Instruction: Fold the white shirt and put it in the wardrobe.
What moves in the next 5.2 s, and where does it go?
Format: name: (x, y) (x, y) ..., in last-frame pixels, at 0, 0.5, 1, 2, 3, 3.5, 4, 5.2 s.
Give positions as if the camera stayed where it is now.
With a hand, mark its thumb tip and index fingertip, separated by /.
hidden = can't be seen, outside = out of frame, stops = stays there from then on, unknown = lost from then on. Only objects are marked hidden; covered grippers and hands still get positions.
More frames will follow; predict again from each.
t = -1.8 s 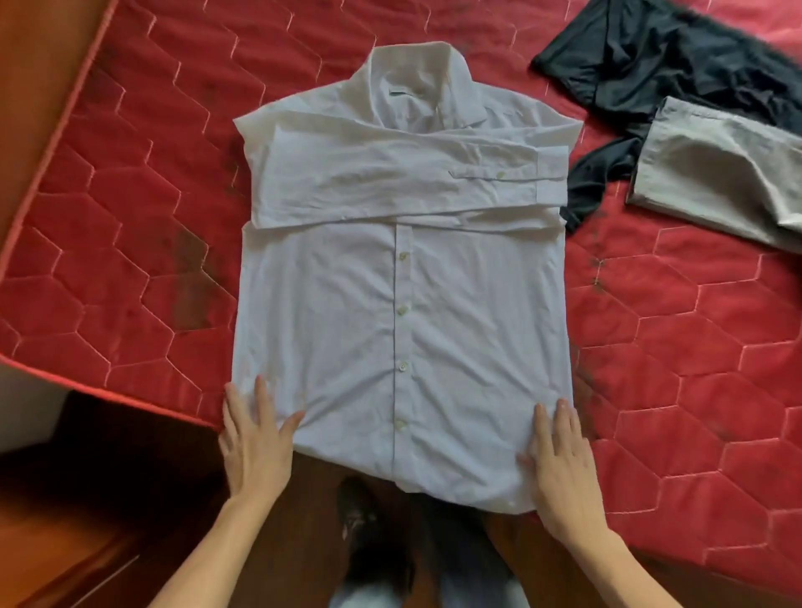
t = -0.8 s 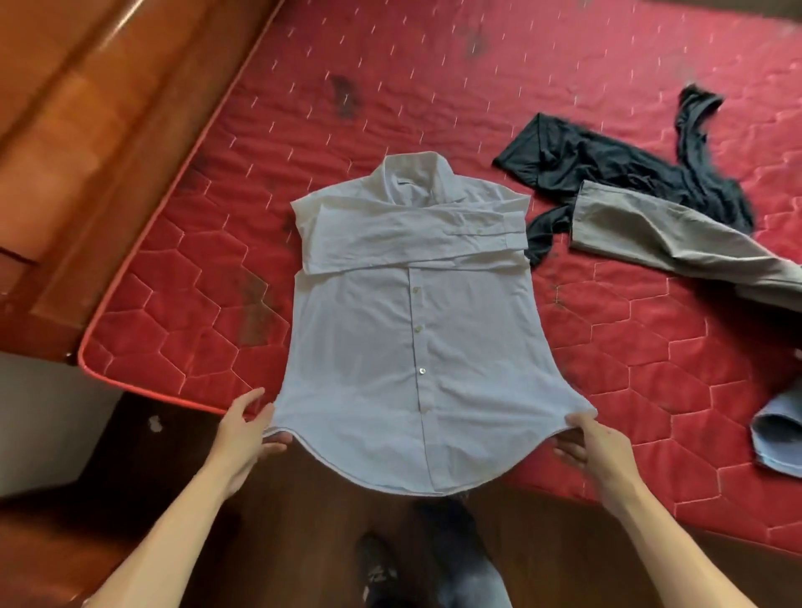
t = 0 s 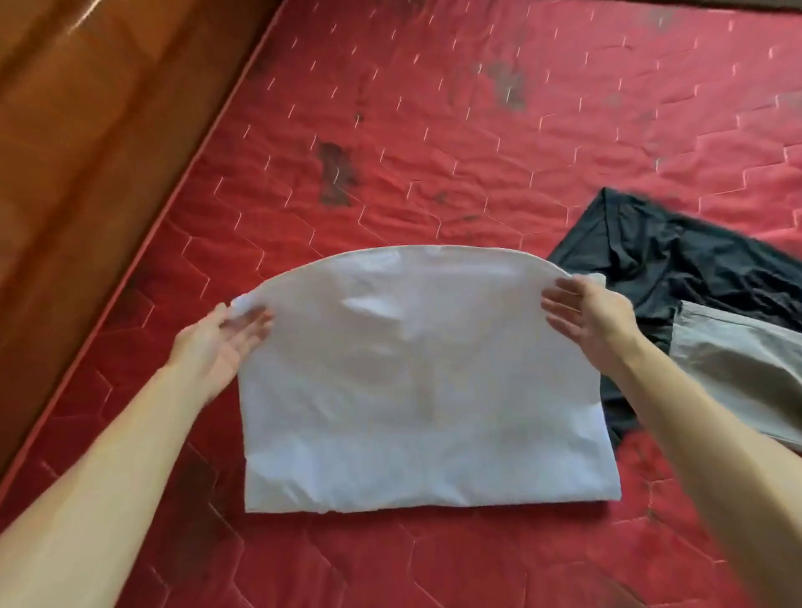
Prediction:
white shirt: (426, 382) (420, 389) (422, 402) (421, 404) (418, 406) (390, 404) (329, 392) (316, 397)
left hand: (235, 311)/(241, 312) (287, 415)/(264, 432) (270, 485)/(245, 514) (344, 383)/(331, 343) (475, 466)/(476, 415) outside/(436, 546) (236, 431)/(294, 427) (252, 351)/(251, 367)
right hand: (570, 283)/(556, 286) (561, 425)/(593, 423) (607, 489)/(609, 500) (452, 381)/(460, 342) (568, 455)/(578, 457) (461, 415)/(460, 389) (266, 433)/(275, 386) (372, 286)/(384, 274)

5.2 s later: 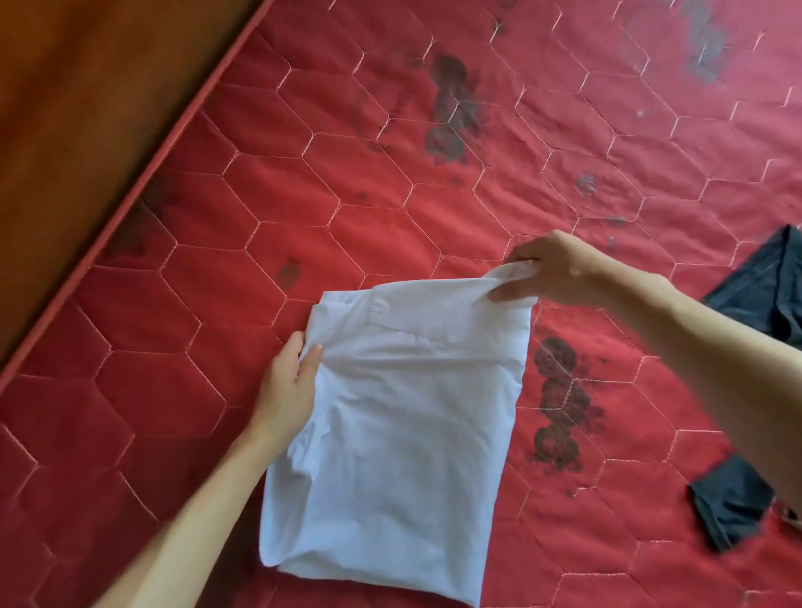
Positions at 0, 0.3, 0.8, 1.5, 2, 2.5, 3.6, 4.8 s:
white shirt: (401, 432) (411, 425) (401, 431) (407, 435) (407, 442) (421, 507) (437, 479) (432, 481)
left hand: (314, 343)/(312, 367) (326, 342)/(302, 310) (342, 404)/(329, 354) (291, 493)/(282, 452) (279, 529)/(294, 541) outside (385, 514)/(397, 464) (355, 553)/(344, 557)
right hand: (495, 296)/(507, 280) (479, 283)/(499, 240) (442, 367)/(456, 318) (466, 463)/(509, 428) (490, 550)/(487, 574) outside/(513, 606) (518, 469)/(552, 437) (517, 536)/(528, 519)

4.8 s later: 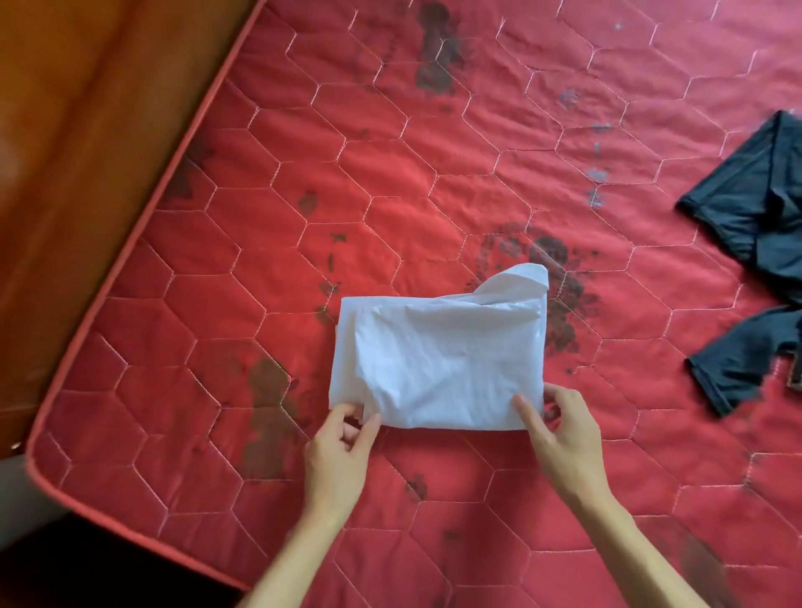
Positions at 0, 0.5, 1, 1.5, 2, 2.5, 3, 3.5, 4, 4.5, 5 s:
white shirt: (441, 360) (441, 358) (439, 357) (440, 393) (418, 585) hidden hidden hidden hidden hidden hidden
left hand: (378, 416)/(369, 419) (358, 415)/(356, 420) (386, 358)/(365, 320) (388, 399)/(361, 410) (102, 571)/(201, 498) unknown
right hand: (519, 400)/(530, 389) (520, 386)/(532, 381) (471, 374)/(483, 328) (494, 386)/(501, 401) outside/(611, 513) unknown

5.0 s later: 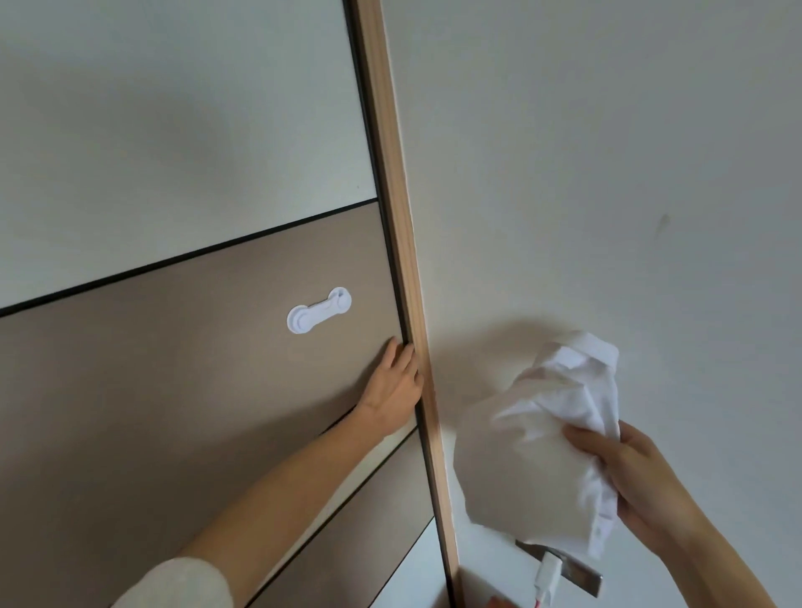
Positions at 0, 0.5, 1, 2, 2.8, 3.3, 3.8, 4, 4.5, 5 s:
white shirt: (539, 451) (534, 449) (496, 446) (337, 496) outside (57, 564) outside outside stops
sliding wardrobe door: (207, 389) (199, 377) (154, 399) outside hidden hidden hidden hidden hidden hidden
left hand: (405, 390)/(406, 368) (408, 372)/(398, 354) (367, 398)/(368, 369) (227, 518)/(244, 475) outside outside outside outside outside outside
right hand: (567, 433)/(555, 426) (562, 430)/(547, 422) (520, 425)/(509, 416) (351, 465)/(349, 449) (119, 582)/(142, 549) (112, 504)/(104, 510) outside/(77, 585) outside outside outside

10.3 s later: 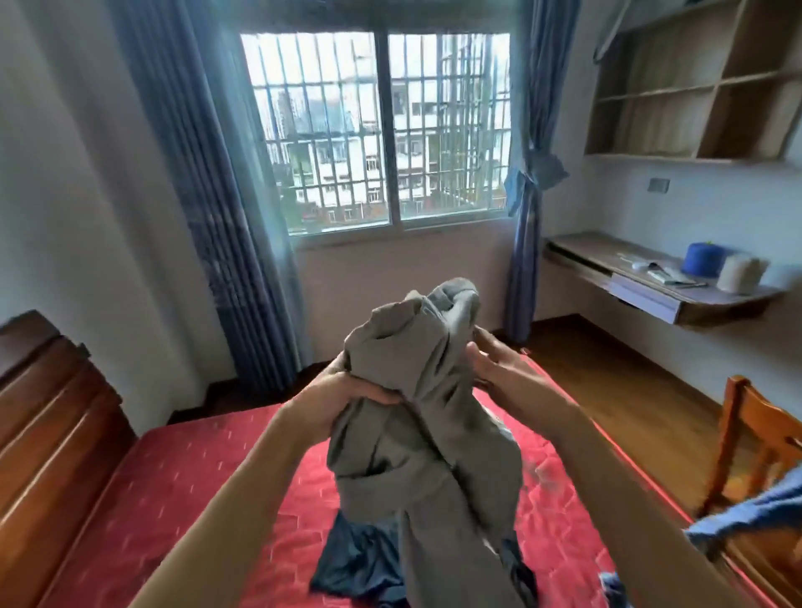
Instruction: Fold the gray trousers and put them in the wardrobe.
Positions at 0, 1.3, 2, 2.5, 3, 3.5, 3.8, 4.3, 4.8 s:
gray trousers: (424, 426) (299, 508) (274, 513) (240, 499) (176, 555) (159, 580) outside hidden outside
left hand: (398, 411)/(401, 362) (304, 349)/(312, 316) (262, 331)/(271, 306) (81, 477)/(88, 381) (121, 388)/(89, 370) (5, 450)/outside outside unknown
right hand: (454, 345)/(445, 329) (283, 324)/(255, 299) (330, 394)/(320, 410) (388, 273)/(388, 249) (315, 396)/(310, 388) (352, 316)/(351, 322) (422, 363)/(412, 372) unknown

